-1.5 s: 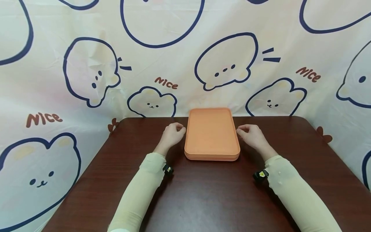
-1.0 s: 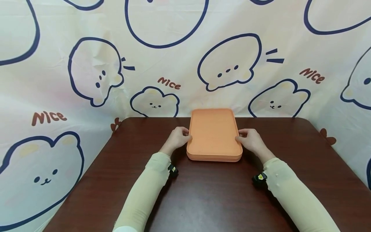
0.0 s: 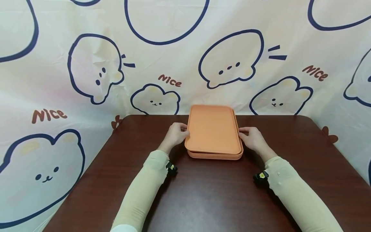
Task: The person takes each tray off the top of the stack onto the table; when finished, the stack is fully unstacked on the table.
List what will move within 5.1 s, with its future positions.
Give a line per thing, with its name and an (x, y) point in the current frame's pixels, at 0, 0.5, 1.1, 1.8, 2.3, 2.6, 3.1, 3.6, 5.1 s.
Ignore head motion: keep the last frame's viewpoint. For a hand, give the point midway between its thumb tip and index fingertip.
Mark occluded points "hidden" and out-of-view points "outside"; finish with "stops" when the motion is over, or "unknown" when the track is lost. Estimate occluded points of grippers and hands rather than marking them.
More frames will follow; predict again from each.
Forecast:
orange tray: (213, 129) (202, 129) (187, 129) (159, 130) (149, 133) (146, 134) stops
orange tray: hidden (215, 132) (215, 132) (215, 132) (215, 132) (215, 132) (215, 132) (215, 132) (197, 131)
orange tray: hidden hidden hidden hidden hidden hidden hidden (214, 159) (197, 158)
left hand: (184, 130) (175, 130) (160, 129) (132, 131) (122, 134) (120, 136) (120, 137) (145, 126) (170, 133)
right hand: (235, 132) (235, 132) (235, 133) (235, 132) (235, 133) (235, 133) (235, 132) (235, 133) (217, 135)

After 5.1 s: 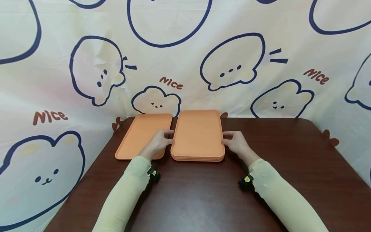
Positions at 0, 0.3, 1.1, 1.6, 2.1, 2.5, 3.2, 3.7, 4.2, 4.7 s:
orange tray: (198, 133) (191, 133) (191, 131) (209, 128) (240, 132) (239, 136) stops
orange tray: (198, 160) (190, 160) (188, 160) hidden hidden hidden hidden hidden hidden hidden
left hand: (171, 135) (164, 135) stops
right hand: (218, 137) (210, 137) (211, 131) (229, 130) (261, 133) (261, 137) (254, 135) (214, 137) (206, 139) (208, 132)

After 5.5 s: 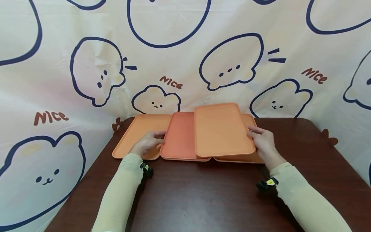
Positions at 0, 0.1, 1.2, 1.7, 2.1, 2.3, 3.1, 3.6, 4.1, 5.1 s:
orange tray: (223, 130) (227, 130) (294, 136) (289, 140) stops
salmon-pink tray: (183, 135) (183, 135) (183, 135) (183, 135) (183, 135) (183, 135) (183, 135) (188, 136) (196, 135) hidden
right hand: (244, 129) (249, 128) (323, 137) (317, 145) (309, 136) (285, 131) (213, 135) (206, 138) (215, 129) unknown

